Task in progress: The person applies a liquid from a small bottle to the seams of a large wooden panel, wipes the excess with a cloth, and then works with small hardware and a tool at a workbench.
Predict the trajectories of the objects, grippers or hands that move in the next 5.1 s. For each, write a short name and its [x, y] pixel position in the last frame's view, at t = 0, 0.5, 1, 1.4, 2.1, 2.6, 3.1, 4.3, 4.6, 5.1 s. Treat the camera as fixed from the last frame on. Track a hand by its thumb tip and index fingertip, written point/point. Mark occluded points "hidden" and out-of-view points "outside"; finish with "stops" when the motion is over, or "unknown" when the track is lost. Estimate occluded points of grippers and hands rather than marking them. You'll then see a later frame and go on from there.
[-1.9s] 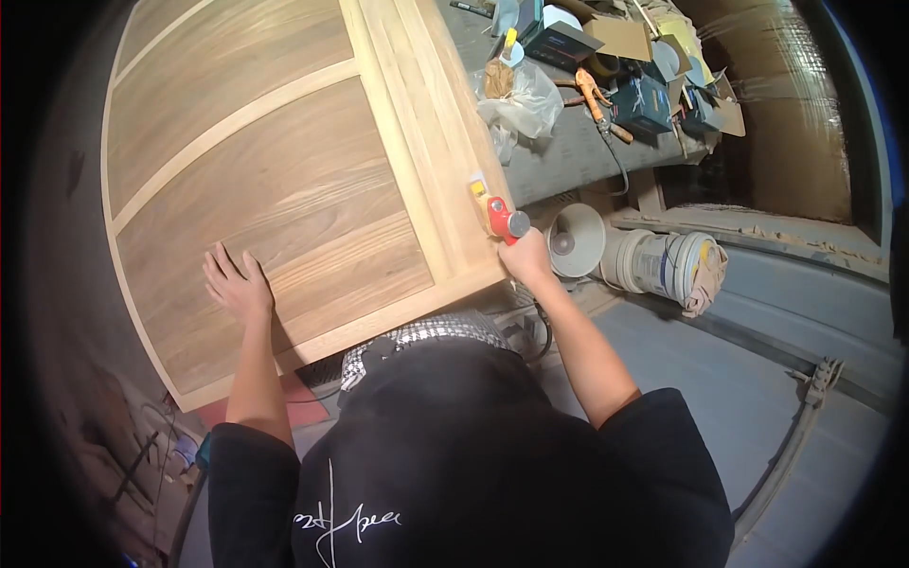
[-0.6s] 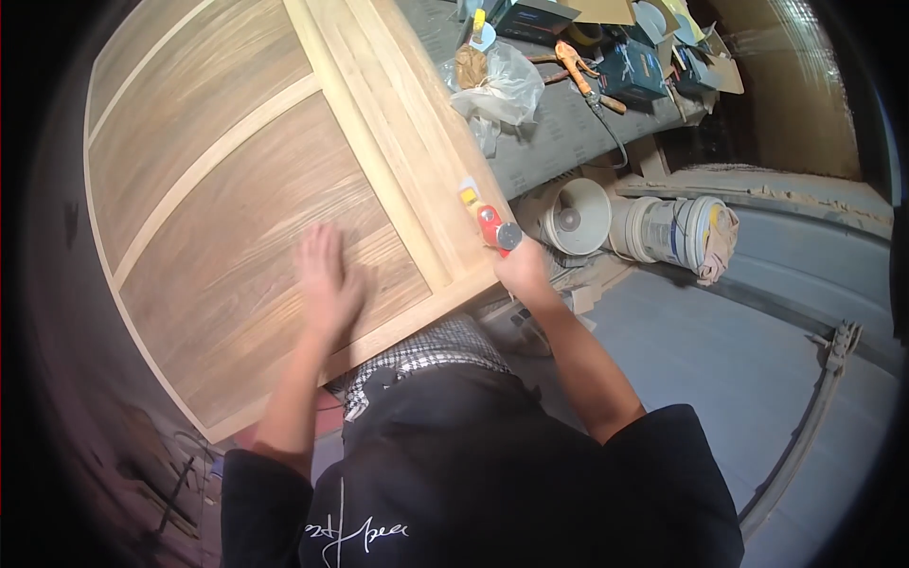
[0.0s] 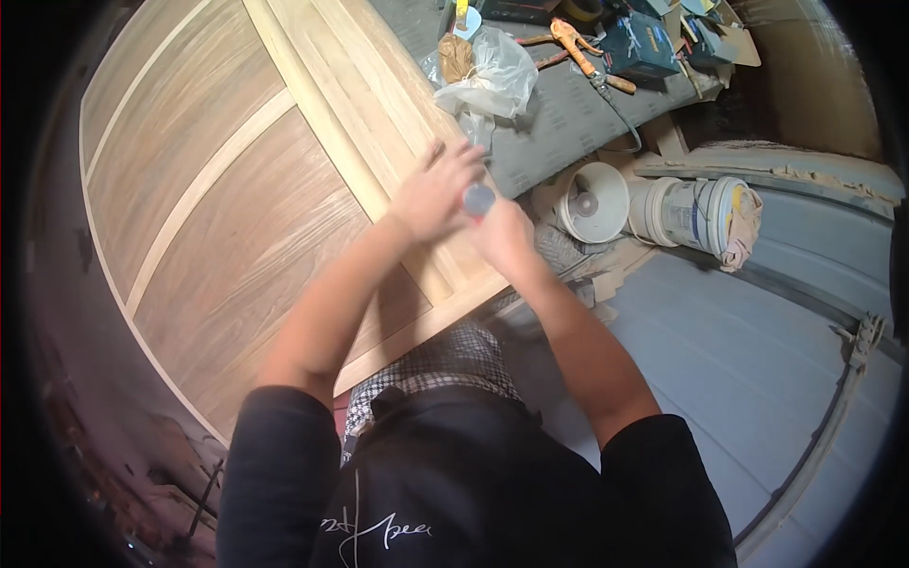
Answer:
red and yellow pneumatic detail sander: [470, 192] [486, 223] [489, 232] [434, 135] [502, 242] [461, 269] [492, 249] [454, 276] [442, 260] [471, 263]
left hand: [474, 222]/[483, 169] [483, 254]/[500, 192] [478, 261]/[500, 201] [436, 168]/[448, 113] [490, 280]/[514, 219] [460, 306]/[490, 245] [489, 283]/[512, 224] [457, 311]/[482, 248] [455, 294]/[470, 230] [480, 297]/[496, 236]
right hand: [463, 220]/[480, 208] [479, 257]/[502, 230] [481, 262]/[498, 242] [429, 171]/[453, 163] [511, 267]/[518, 262] [472, 292]/[479, 276] [478, 280]/[509, 258] [458, 304]/[478, 278] [447, 292]/[466, 276] [473, 294]/[492, 269]

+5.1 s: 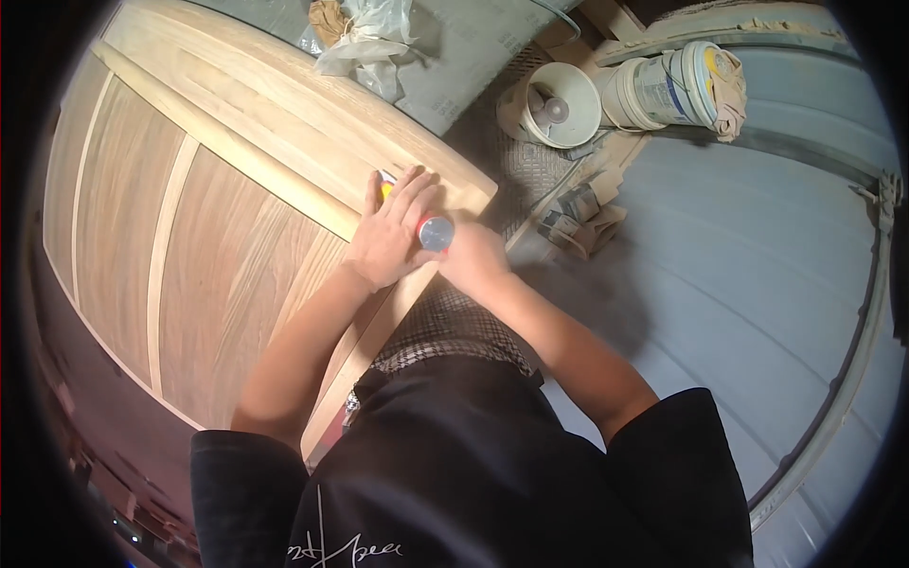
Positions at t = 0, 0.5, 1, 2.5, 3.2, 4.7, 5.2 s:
red and yellow pneumatic detail sander: [422, 222] [438, 194] [517, 197] [429, 176] [404, 232] [446, 170] [532, 186]
left hand: [443, 255]/[434, 184] [457, 231]/[444, 158] [429, 216]/[408, 162] [440, 240]/[421, 190] [408, 288]/[398, 238] [415, 227]/[390, 179] [425, 218]/[406, 170]
right hand: [438, 252]/[450, 218] [450, 227]/[461, 208] [505, 234]/[516, 223] [458, 206]/[460, 188] [434, 263]/[443, 231] [458, 208]/[466, 194] [539, 213]/[547, 201]

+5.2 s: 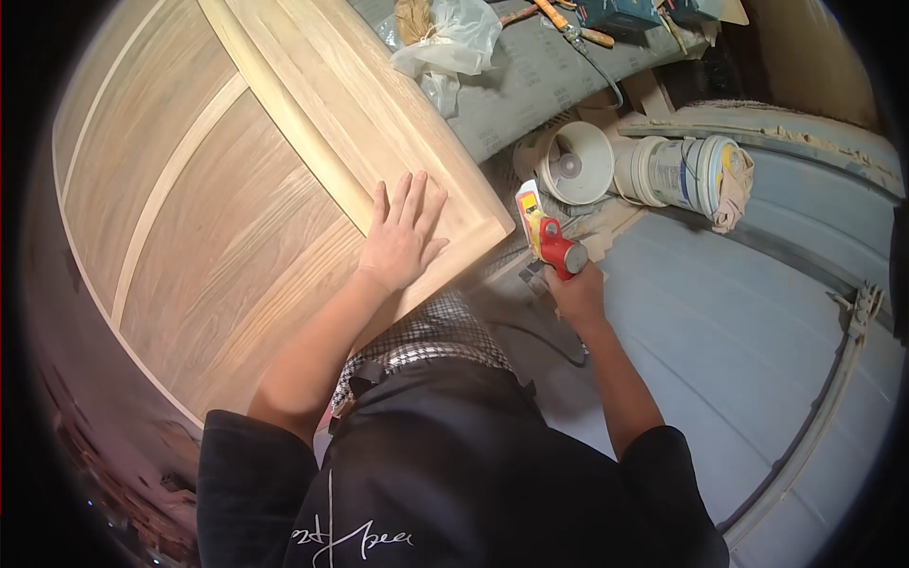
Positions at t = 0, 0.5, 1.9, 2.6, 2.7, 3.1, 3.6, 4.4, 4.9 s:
red and yellow pneumatic detail sander: [550, 239] [571, 166] [533, 50] stops
small white glue bottle: hidden outside outside [379, 71] [401, 84] [376, 33] [391, 39] stops
left hand: [445, 240]/[442, 189] [448, 244]/[448, 197] [376, 128]/[330, 108] [407, 99]/[352, 59] [424, 104]/[388, 72] [388, 30]/[376, 23] [398, 40]/[385, 35] stops
right hand: [550, 264]/[559, 255] [574, 200]/[579, 185] outside [398, 65]/[387, 55] [415, 82]/[399, 72] outside outside outside outside

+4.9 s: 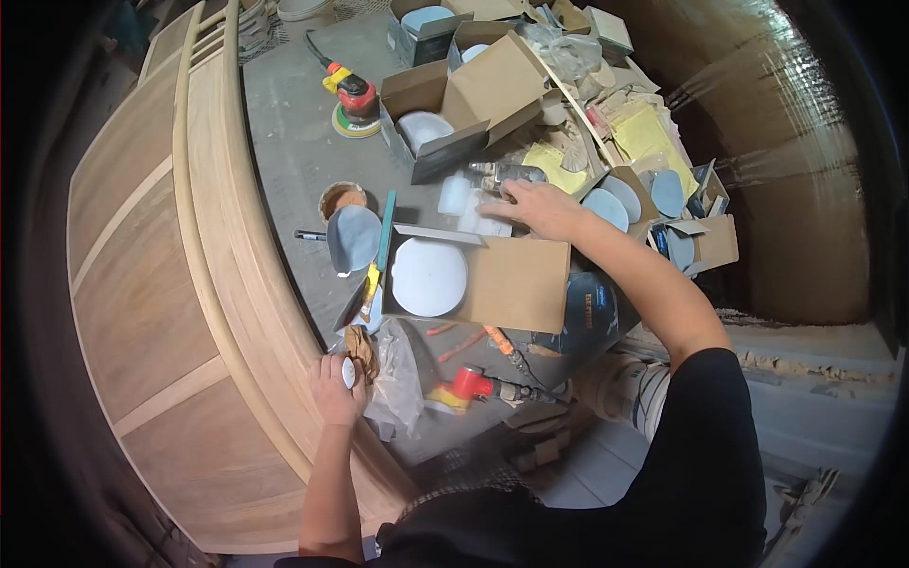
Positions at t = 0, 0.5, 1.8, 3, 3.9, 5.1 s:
small white glue bottle: [348, 372] [351, 370] [359, 545] [315, 550] [358, 520] [369, 495]
folded white-grey sandpaper sheet: [486, 216] [538, 169] [369, 538] outside [394, 536] [418, 500]
left hand: [357, 364]/[348, 356] [360, 364]/[348, 357] [390, 549]/[360, 537] [338, 557]/[337, 531] [378, 526]/[377, 517] [378, 503]/[374, 493]
right hand: [520, 229]/[483, 210] [561, 171]/[562, 163] [386, 510]/[377, 497] [396, 546]/[359, 552] [391, 530]/[389, 518] [410, 482]/[414, 475]

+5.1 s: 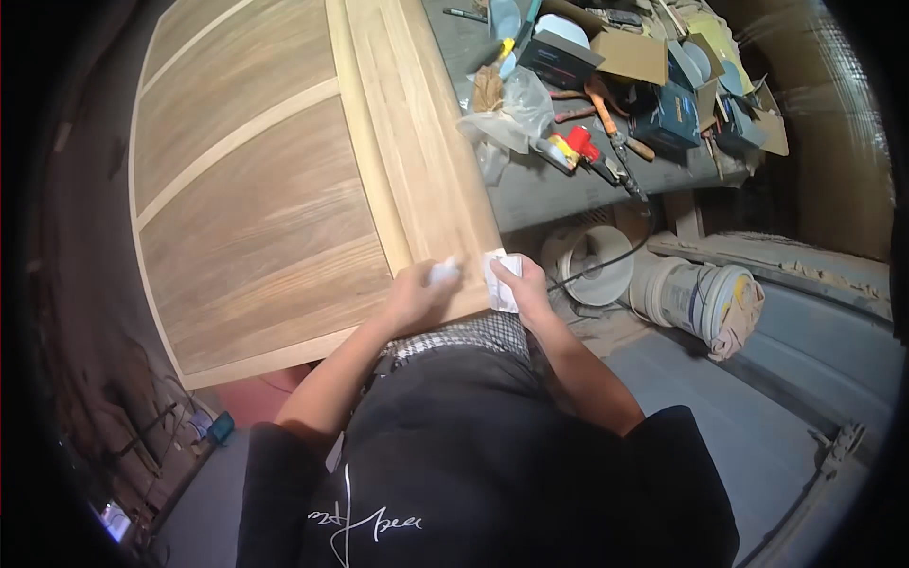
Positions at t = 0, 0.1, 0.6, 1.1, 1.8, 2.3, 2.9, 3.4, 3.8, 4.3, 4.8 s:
small white glue bottle: [443, 273] [444, 277] [444, 276] [442, 279] [443, 278] [442, 279] [430, 264] [423, 267] [394, 257] [388, 262] [353, 263]
folded white-grey sandpaper sheet: [503, 281] [502, 286] [504, 286] [502, 287] [503, 286] [503, 285] [499, 285] [483, 303] [461, 269] [459, 276] [447, 226]
left hand: [454, 280]/[446, 276] [456, 283]/[446, 283] [454, 277]/[436, 278] [454, 276]/[442, 281] [456, 273]/[445, 283] [454, 272]/[443, 283] [452, 275]/[443, 264] [454, 272]/[448, 267] [429, 255]/[415, 254] [422, 258]/[411, 253] [380, 256]/[386, 243]
right hand: [494, 266]/[497, 265] [493, 267]/[496, 266] [493, 268]/[497, 266] [493, 269]/[496, 267] [494, 269]/[496, 268] [493, 269]/[496, 268] [487, 267]/[491, 259] [464, 268]/[451, 263] [463, 267]/[460, 232] [460, 266]/[458, 243] [451, 225]/[447, 190]

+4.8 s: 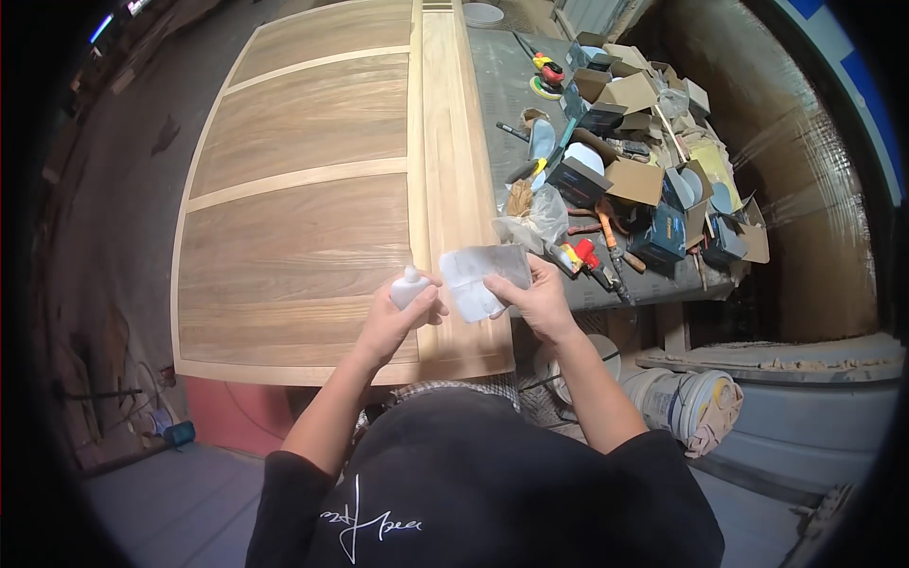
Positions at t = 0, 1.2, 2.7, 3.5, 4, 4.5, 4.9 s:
small white glue bottle: [409, 290] [466, 317] hidden hidden hidden [479, 238] hidden
folded white-grey sandpaper sheet: [483, 280] [530, 305] [507, 209] [500, 231] [534, 258] [500, 171] [501, 246]
left hand: [433, 288]/[436, 283] [485, 327]/[493, 309] [525, 287]/[532, 253] [524, 289]/[521, 275] [509, 356]/[556, 336] [481, 222]/[482, 206] [518, 319]/[546, 322]
right hand: [487, 278]/[487, 255] [533, 269]/[504, 257] [524, 219]/[503, 224] [521, 237]/[500, 246] [552, 251]/[490, 277] [514, 164]/[487, 163] [525, 248]/[513, 280]

